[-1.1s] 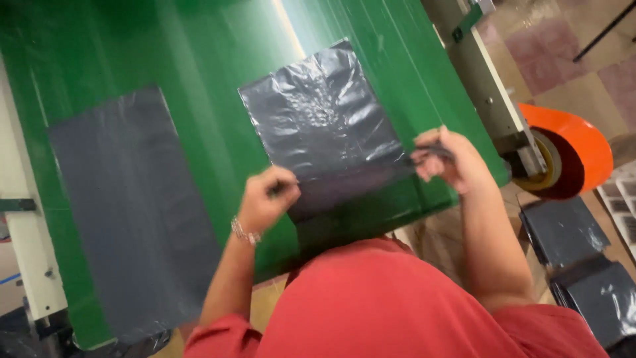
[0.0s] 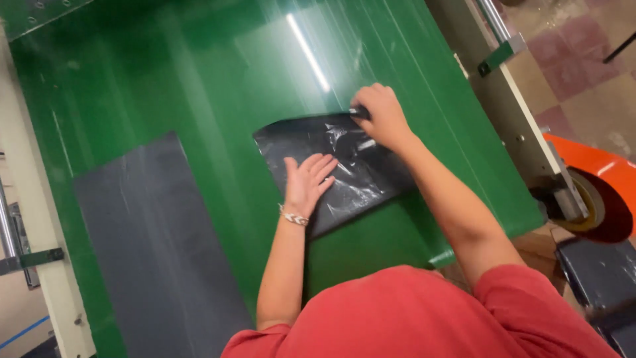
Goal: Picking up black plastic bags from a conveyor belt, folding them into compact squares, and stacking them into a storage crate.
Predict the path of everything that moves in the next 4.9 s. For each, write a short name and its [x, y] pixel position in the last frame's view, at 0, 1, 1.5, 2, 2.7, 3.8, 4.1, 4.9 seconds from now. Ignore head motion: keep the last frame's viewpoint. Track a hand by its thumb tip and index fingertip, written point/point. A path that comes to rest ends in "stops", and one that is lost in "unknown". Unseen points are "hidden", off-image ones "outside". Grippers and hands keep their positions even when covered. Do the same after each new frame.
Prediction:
black plastic bag: [343, 171] [362, 192] [352, 185] [373, 197] [366, 207] stops
black plastic bag: [159, 254] [159, 254] [159, 254] [159, 254] [159, 254] [170, 199] [179, 197] [160, 206]
left hand: [285, 157]/[322, 154] [358, 208]/[339, 180] [327, 234]/[322, 235] [336, 182]/[342, 198] [330, 297]/[297, 263] [84, 193]/[79, 190] [99, 180]/[86, 177] [99, 206]/[114, 203]
right hand: [355, 121]/[357, 111] [328, 206]/[328, 172] [348, 223]/[341, 190] [394, 209]/[387, 209] [365, 270]/[360, 265] [166, 157]/[174, 154] [181, 150]/[176, 124] [158, 171]/[153, 174]

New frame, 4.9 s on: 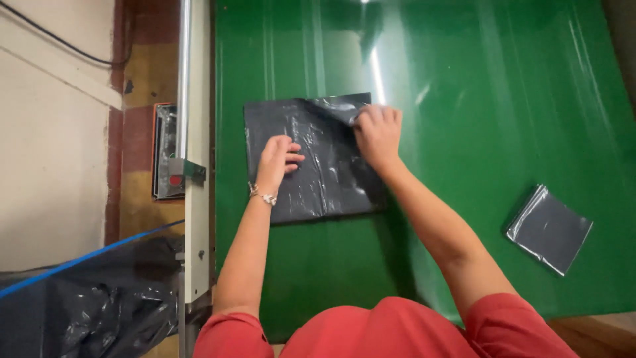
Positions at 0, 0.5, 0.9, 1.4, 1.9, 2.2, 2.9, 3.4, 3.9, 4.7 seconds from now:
black plastic bag: [316, 159] [316, 160] [317, 172] [310, 186] [322, 192] [330, 237] [354, 222] [543, 226] [529, 218] outside
left hand: [285, 137]/[290, 139] [282, 136]/[293, 138] [241, 138]/[282, 145] [260, 194]/[240, 176] [286, 235]/[280, 238] [325, 254]/[321, 262] [353, 217]/[339, 215] [538, 210]/[514, 203] [526, 202]/[509, 191] outside
right hand: [357, 123]/[360, 124] [352, 113]/[365, 87] [353, 138]/[358, 131] [369, 201]/[367, 201] [327, 244]/[311, 227] [331, 282]/[321, 275] [364, 234]/[367, 221] [566, 249]/[606, 231] [557, 239]/[591, 220] outside

